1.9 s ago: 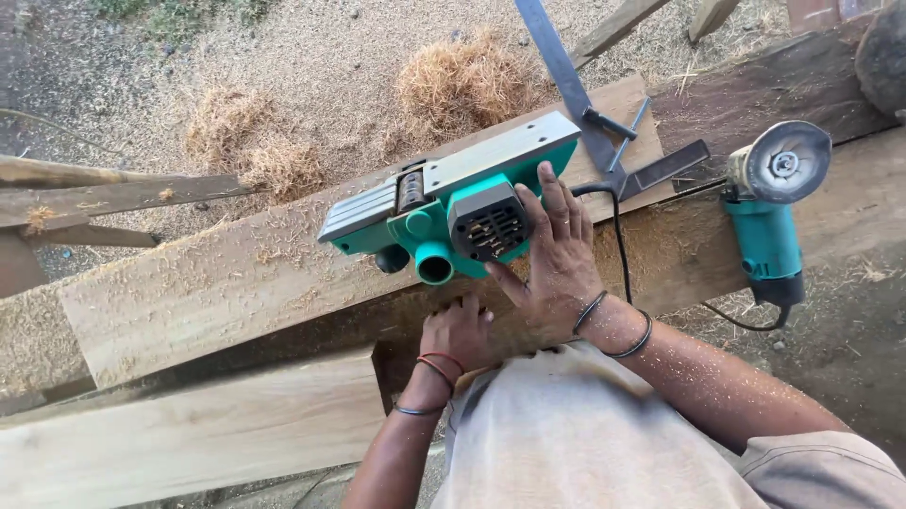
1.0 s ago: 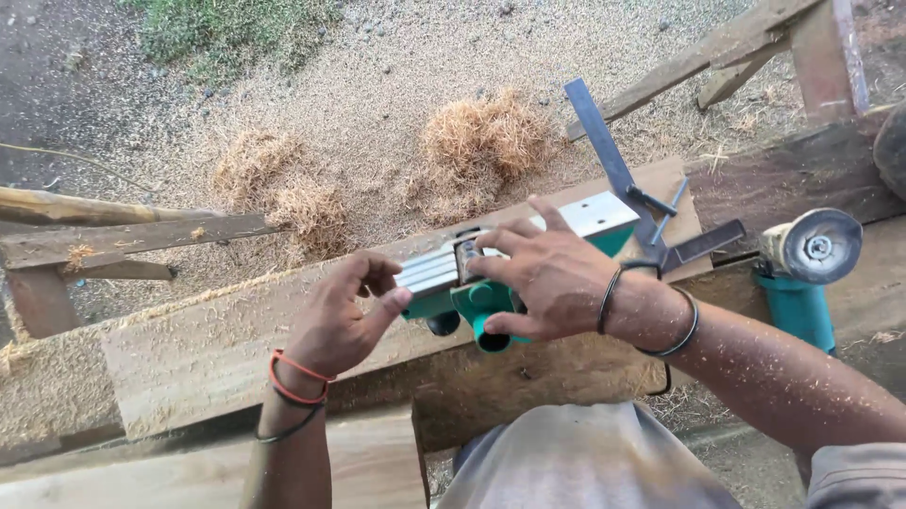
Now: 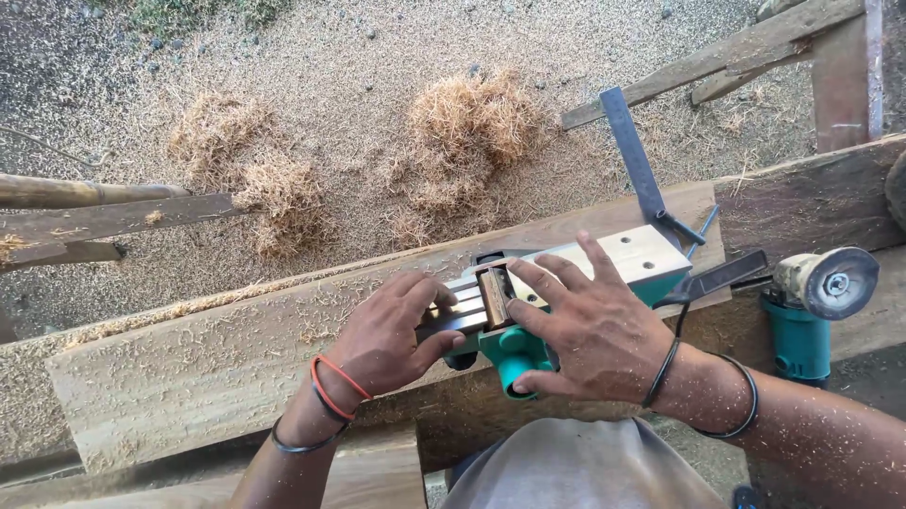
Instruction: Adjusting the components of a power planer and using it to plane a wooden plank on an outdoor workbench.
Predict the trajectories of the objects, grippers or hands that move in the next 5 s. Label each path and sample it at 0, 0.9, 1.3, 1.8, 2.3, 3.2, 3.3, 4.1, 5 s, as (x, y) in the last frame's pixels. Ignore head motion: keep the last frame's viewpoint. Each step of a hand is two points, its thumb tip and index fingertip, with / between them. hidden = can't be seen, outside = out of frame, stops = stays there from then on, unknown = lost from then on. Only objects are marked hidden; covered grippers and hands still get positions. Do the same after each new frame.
left hand: (460, 340)/(445, 302) (509, 323)/(497, 242) (511, 324)/(500, 242) (507, 325)/(503, 247) (508, 323)/(498, 250) (508, 327)/(482, 264) (508, 324)/(486, 266) (512, 329)/(489, 279) (504, 324)/(492, 273)
right hand: (518, 392)/(509, 303) (631, 347)/(637, 261) (620, 345)/(623, 263) (616, 341)/(618, 267) (615, 340)/(618, 267) (616, 342)/(617, 270) (614, 343)/(616, 269) (616, 342)/(614, 270) (543, 373)/(522, 303)

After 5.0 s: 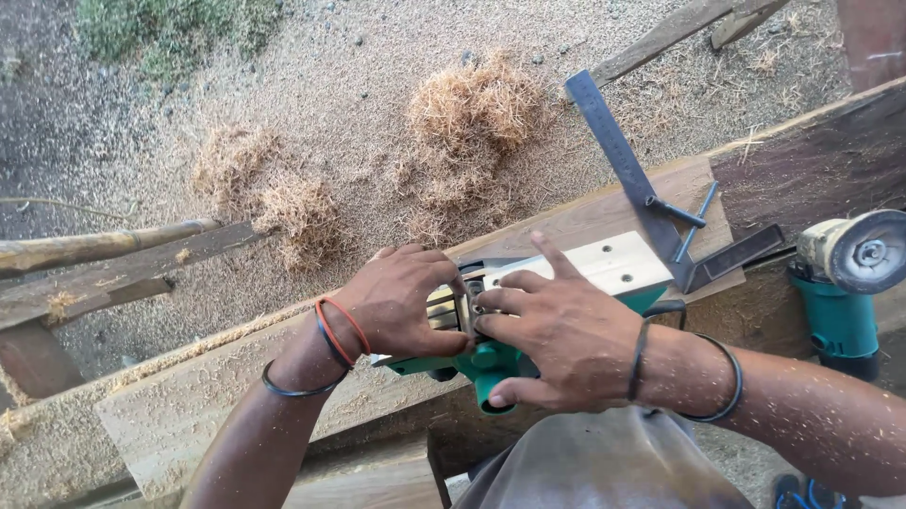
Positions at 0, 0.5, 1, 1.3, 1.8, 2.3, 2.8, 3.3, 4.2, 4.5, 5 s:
teal power planer: (517, 318) (511, 317) (511, 319) (515, 322) (511, 328) (513, 331) (514, 335) (515, 334) (516, 336) stops
slotted metal planer blade: (469, 311) (464, 315) (463, 318) (460, 325) (456, 327) (457, 328) (457, 323) (456, 325) (452, 325) (440, 365) (594, 447)
left hand: (462, 348)/(453, 292) (462, 351)/(449, 297) (461, 356)/(450, 304) (463, 364)/(442, 300) (456, 367)/(437, 297) (452, 364)/(433, 303) (451, 363)/(431, 303) (450, 364)/(430, 302) (435, 366)/(417, 305) (428, 419)/(409, 335) outside/(580, 496)
right hand: (496, 403)/(478, 326) (497, 413)/(476, 323) (498, 412)/(476, 328) (501, 414)/(478, 338) (475, 343)/(477, 333) (480, 339)/(486, 331) (470, 296)/(478, 294) (469, 299)/(471, 295) (469, 297)/(467, 272) (500, 321)/(493, 284) (615, 452)/(599, 412)

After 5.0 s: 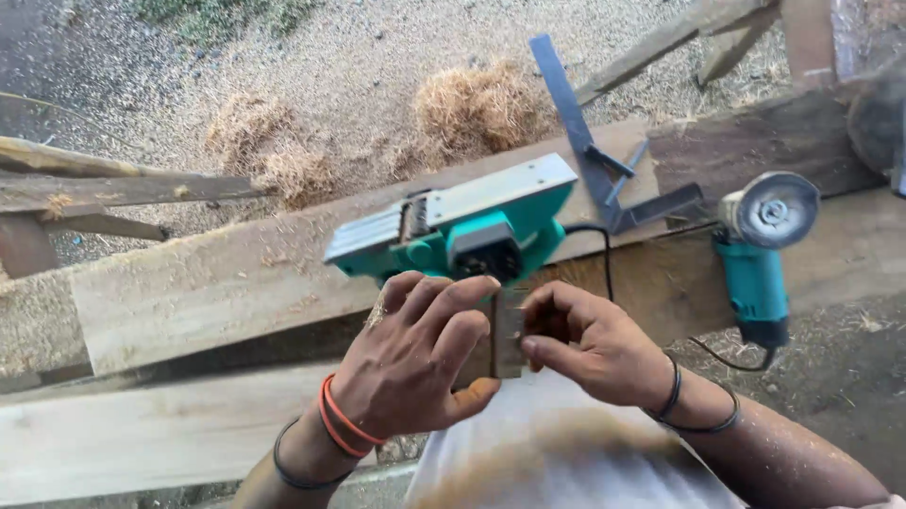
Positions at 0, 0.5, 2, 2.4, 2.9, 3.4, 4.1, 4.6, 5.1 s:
teal power planer: (453, 229) (453, 229) (463, 253) (461, 251) (464, 256) (461, 253) (463, 256) stops
slotted metal planer blade: (508, 334) (539, 333) hidden (544, 346) stops
T-handle socket wrench: (619, 167) (619, 167) (619, 167) (619, 167) (619, 167) (619, 167) (619, 167) (619, 167) (623, 204)
left hand: (494, 389)/(477, 330) (426, 403)/(347, 358) (438, 317)/(418, 253) (436, 319)/(386, 228) (432, 217)/(428, 225) (430, 217)/(421, 229) (441, 218)/(430, 228) stops
right hand: (528, 351)/(522, 320) (547, 342)/(550, 326) (500, 310)/(524, 247) (497, 311)/(521, 248) (496, 313)/(521, 249) (499, 312)/(523, 246) (502, 316)/(527, 248) (578, 242)/(599, 199) (630, 203)/(612, 163)

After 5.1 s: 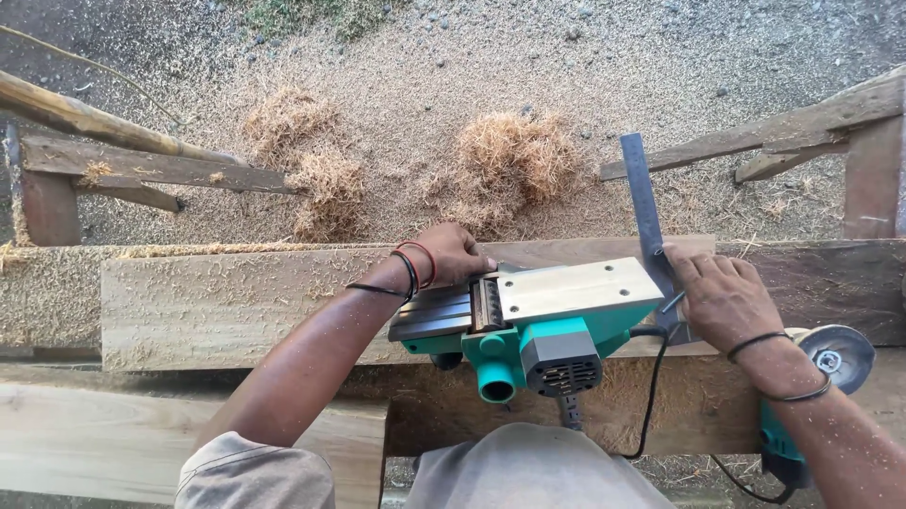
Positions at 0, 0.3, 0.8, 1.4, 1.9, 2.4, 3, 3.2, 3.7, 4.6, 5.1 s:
teal power planer: (525, 320) (516, 318) (530, 329) (535, 347) (534, 343) (514, 322) (519, 324) (519, 324) (513, 319) stops
T-handle socket wrench: (677, 290) (696, 271) (662, 265) (690, 292) (674, 281) (660, 256) (671, 231) (594, 237) (502, 248) stops
left hand: (494, 268)/(475, 270) (409, 244)/(407, 228) (404, 313)/(432, 292) (422, 345)/(411, 308) (434, 330)/(416, 290) (413, 297)/(409, 269) (457, 361)/(434, 293) (490, 366)/(501, 311) (488, 344)/(491, 299) (486, 338)/(491, 302) (495, 341)/(490, 304)
right hand: (684, 290)/(673, 248) (692, 292)/(702, 281) (677, 266)/(665, 268) (676, 299)/(687, 295) (646, 288)/(669, 287) (642, 271)/(661, 261) (658, 243)/(680, 243) (603, 237)/(611, 224) (500, 243)/(518, 236) (498, 248)/(516, 245) (490, 248)/(512, 243)

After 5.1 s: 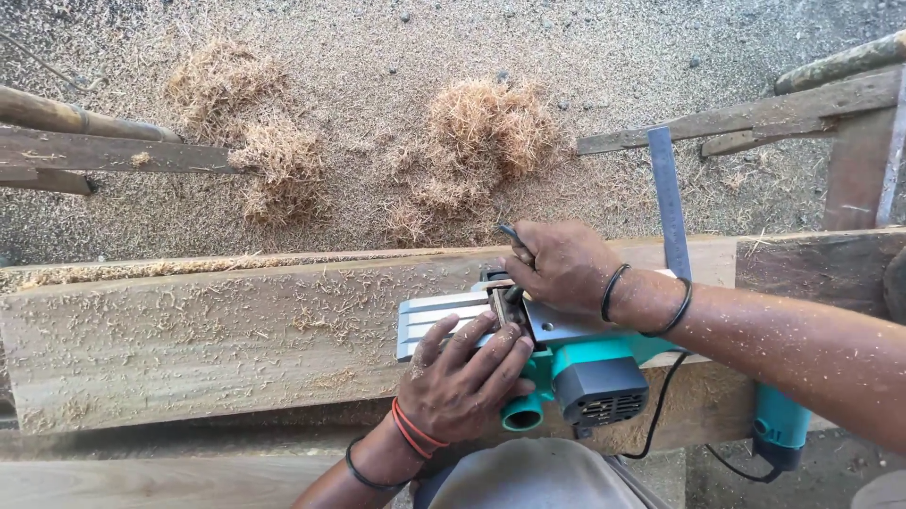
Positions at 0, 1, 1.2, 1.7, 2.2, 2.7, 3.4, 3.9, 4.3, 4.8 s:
T-handle socket wrench: (517, 263) (529, 273) (533, 255) (529, 272) (528, 276) (534, 274) (528, 282) (535, 295) (562, 269) (535, 294)
right hand: (506, 262)/(531, 256) (549, 278)/(516, 290) (548, 256)/(520, 250) (531, 265)/(537, 264) (529, 265)/(537, 268) (524, 278)/(542, 266) (521, 287)/(534, 268) (566, 287)/(536, 280) (570, 254)/(548, 254) (551, 288)/(547, 289)

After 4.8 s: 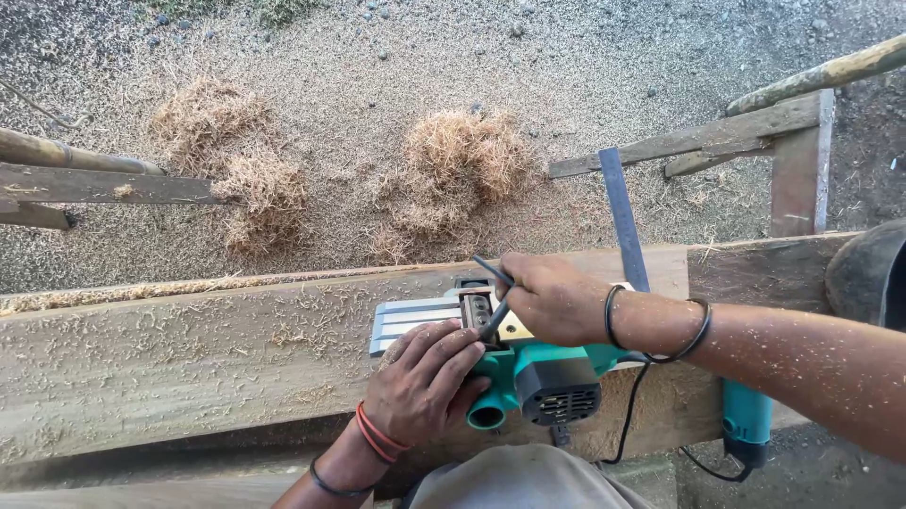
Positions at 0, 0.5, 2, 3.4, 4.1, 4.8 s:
T-handle socket wrench: (500, 297) (505, 299) (499, 295) (497, 285) (480, 303) (499, 311)
right hand: (513, 290)/(511, 292) (503, 290)/(517, 295) (494, 293)/(513, 287) (488, 291)/(508, 284) (473, 314)/(481, 292) (521, 309)/(493, 305)

